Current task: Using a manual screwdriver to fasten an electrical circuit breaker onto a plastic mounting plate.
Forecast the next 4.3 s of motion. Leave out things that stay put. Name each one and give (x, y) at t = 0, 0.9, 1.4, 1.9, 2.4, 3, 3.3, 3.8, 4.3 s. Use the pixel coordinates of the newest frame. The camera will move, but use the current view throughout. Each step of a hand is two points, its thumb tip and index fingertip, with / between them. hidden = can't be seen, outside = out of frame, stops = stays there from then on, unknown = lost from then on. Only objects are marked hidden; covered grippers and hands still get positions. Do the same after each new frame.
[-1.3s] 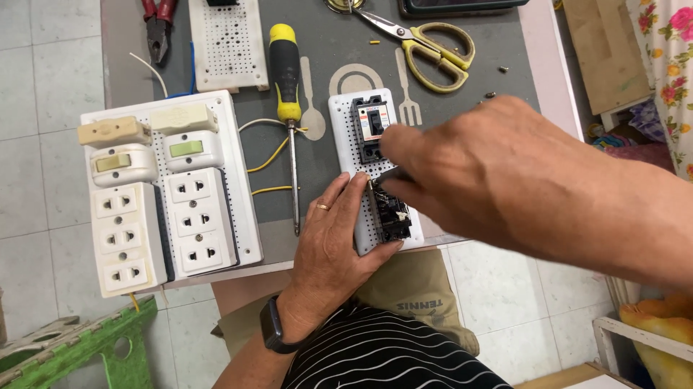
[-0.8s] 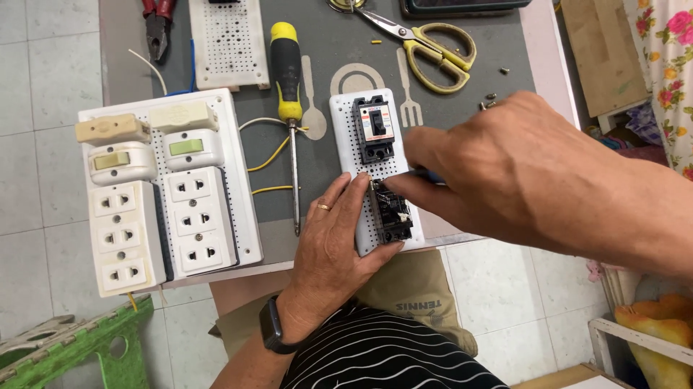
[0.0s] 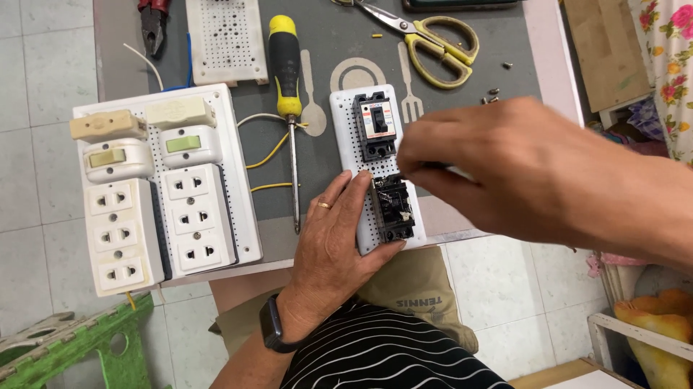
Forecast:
small black-handled screwdriver: (422, 169) hidden hidden hidden hidden (396, 183) (418, 186) (415, 183) (405, 186)
right hand: (412, 172)/(418, 178) (413, 178)/(411, 180) (406, 183)/(401, 191) (394, 179)/(421, 189) (404, 185)/(405, 193) (395, 190)/(432, 182) (418, 196)/(438, 185) (415, 194)/(462, 173) (404, 193)/(460, 183)

